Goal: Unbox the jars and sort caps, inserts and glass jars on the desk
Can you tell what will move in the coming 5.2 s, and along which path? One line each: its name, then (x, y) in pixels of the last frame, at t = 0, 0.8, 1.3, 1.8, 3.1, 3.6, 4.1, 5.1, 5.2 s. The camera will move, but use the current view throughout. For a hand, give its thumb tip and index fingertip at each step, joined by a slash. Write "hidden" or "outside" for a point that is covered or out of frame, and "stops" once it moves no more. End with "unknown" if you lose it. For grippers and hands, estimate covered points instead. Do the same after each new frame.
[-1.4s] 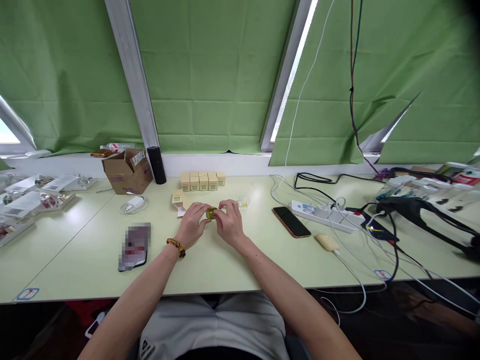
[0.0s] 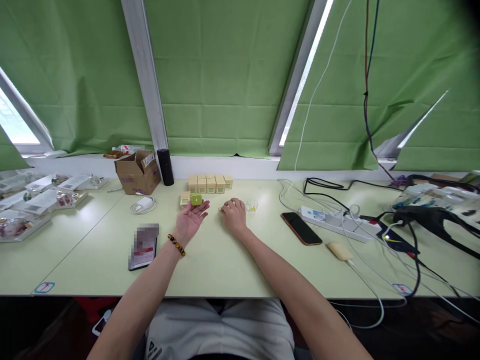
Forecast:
green jar cap: (196, 199) (208, 206) stops
left hand: (191, 200)/(203, 202) (208, 210)/(208, 205) (204, 212)/(204, 209) (203, 211)/(205, 204) (189, 212)/(186, 205) (204, 212)/(206, 210) (209, 217)/(212, 218) (207, 213)/(211, 213) (207, 212)/(211, 209)
right hand: (226, 211)/(221, 212) (223, 236)/(221, 237) (223, 235)/(221, 237) (224, 235)/(221, 236) (224, 236)/(220, 237) (231, 215)/(227, 213) (237, 189)/(234, 181) (237, 182)/(239, 173) (233, 189)/(237, 177)

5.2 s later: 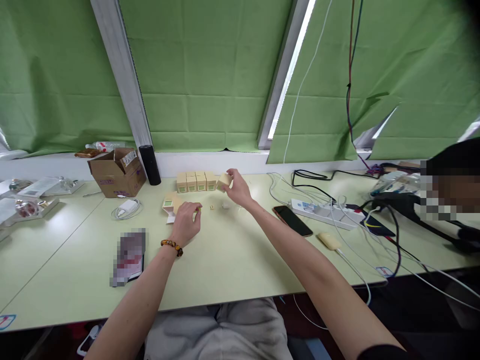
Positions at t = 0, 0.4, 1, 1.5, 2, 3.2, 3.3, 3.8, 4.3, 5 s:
small beige carton with green label: (223, 182) (214, 221) (215, 221) (216, 220) (217, 221) (219, 217) (219, 217) (218, 219) (216, 216) (212, 215)
left hand: (198, 212)/(202, 209) (211, 231)/(214, 208) (212, 224)/(209, 210) (198, 227)/(206, 214) (198, 223)/(204, 216) (211, 226)/(219, 212) (211, 226)/(220, 213) (210, 227)/(221, 214) (209, 226)/(209, 208) (209, 225)/(212, 203)
right hand: (224, 186)/(227, 173) (214, 233)/(216, 212) (218, 227)/(220, 213) (231, 220)/(228, 208) (217, 234)/(221, 207) (221, 220)/(224, 203) (220, 222)/(222, 203) (222, 228)/(221, 205) (232, 210)/(238, 200) (227, 219)/(218, 215)

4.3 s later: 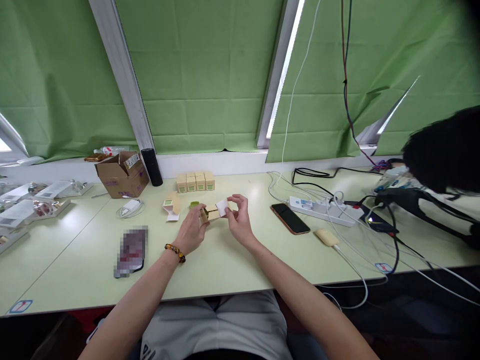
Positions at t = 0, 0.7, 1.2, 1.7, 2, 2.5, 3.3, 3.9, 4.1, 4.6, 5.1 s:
small beige carton with green label: (212, 213) (208, 212) (210, 213) (210, 212) (203, 209) (196, 201) (206, 203) (205, 202) (206, 202) (205, 205) (209, 204)
green jar cap with white insert: hidden (209, 213) (213, 213) (217, 213) (221, 211) (214, 229) (214, 232) stops
small clear glass jar: hidden hidden hidden hidden (219, 208) (214, 236) stops
left hand: (207, 223)/(206, 206) (206, 222)/(208, 201) (204, 221)/(211, 201) (203, 221)/(214, 203) (196, 217)/(204, 198) (195, 207)/(191, 193) (195, 206)/(202, 199) (202, 213)/(198, 197) (203, 213)/(200, 198) (203, 218)/(198, 201) (207, 216)/(202, 201)
right hand: (227, 207)/(233, 197) (223, 216)/(214, 212) (219, 216)/(219, 219) (220, 212)/(221, 215) (226, 205)/(229, 209) (216, 225)/(216, 228) (211, 203)/(209, 203) (209, 205)/(210, 202) (209, 207)/(211, 202) (206, 211)/(208, 207) (214, 203)/(212, 205)

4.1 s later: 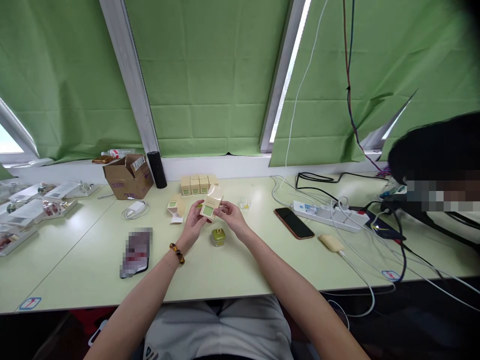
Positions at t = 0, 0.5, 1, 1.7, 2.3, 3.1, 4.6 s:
left hand: (207, 216)/(204, 201) (207, 221)/(202, 204) (211, 219)/(206, 203) (209, 215)/(205, 204) (216, 221)/(208, 204) (214, 218)/(211, 213) unknown

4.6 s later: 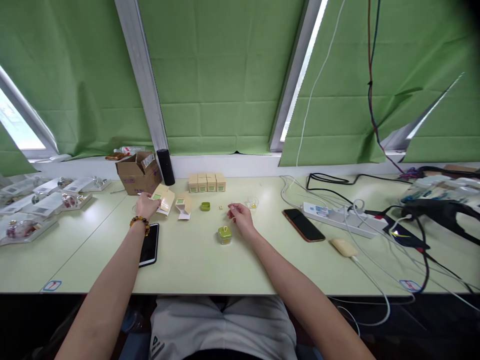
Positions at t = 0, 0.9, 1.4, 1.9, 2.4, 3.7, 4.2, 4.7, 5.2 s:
green jar cap with white insert: (224, 233) (224, 233) (224, 233) (225, 230) (221, 213) (218, 215) (225, 214) (224, 210) (222, 215)
small clear glass jar: (224, 240) (224, 240) (224, 240) (225, 237) (226, 216) (224, 214) (231, 216) (232, 211) (227, 217)
right hand: (229, 204)/(229, 207) (226, 208)/(226, 210) (227, 209)/(228, 211) (235, 210)/(233, 209) (222, 223)/(224, 210) (225, 216)/(222, 213) (227, 220)/(231, 207) (225, 219)/(235, 206) (222, 221)/(224, 213)

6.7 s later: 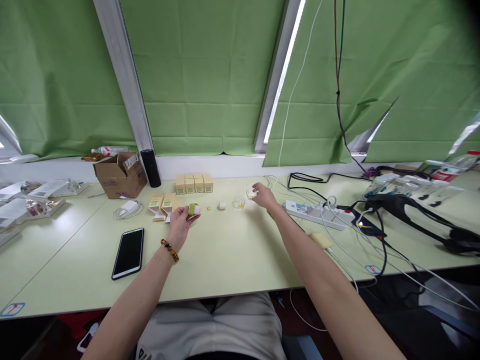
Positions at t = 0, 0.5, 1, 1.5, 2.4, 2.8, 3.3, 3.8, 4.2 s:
green jar cap with white insert: (193, 209) (193, 210) (193, 210) (193, 210) (193, 209) (199, 213) (208, 211) stops
small clear glass jar: (251, 193) (243, 201) (237, 200) (234, 196) (237, 198) stops
small clear glass jar: (239, 203) (235, 203) (231, 202) stops
left hand: (188, 205)/(188, 210) (189, 205)/(188, 211) (189, 205)/(189, 210) (189, 205)/(188, 210) (190, 207)/(189, 209) (196, 207)/(193, 210) (202, 210)/(198, 208) (209, 220)/(208, 206) (207, 218)/(208, 209)
right hand: (253, 200)/(251, 189) (242, 208)/(239, 195) (234, 206)/(233, 197) (235, 202)/(231, 192) (226, 203)/(222, 192) (198, 220)/(203, 212) (207, 219)/(211, 208) (209, 220)/(209, 209) (209, 220)/(206, 208)

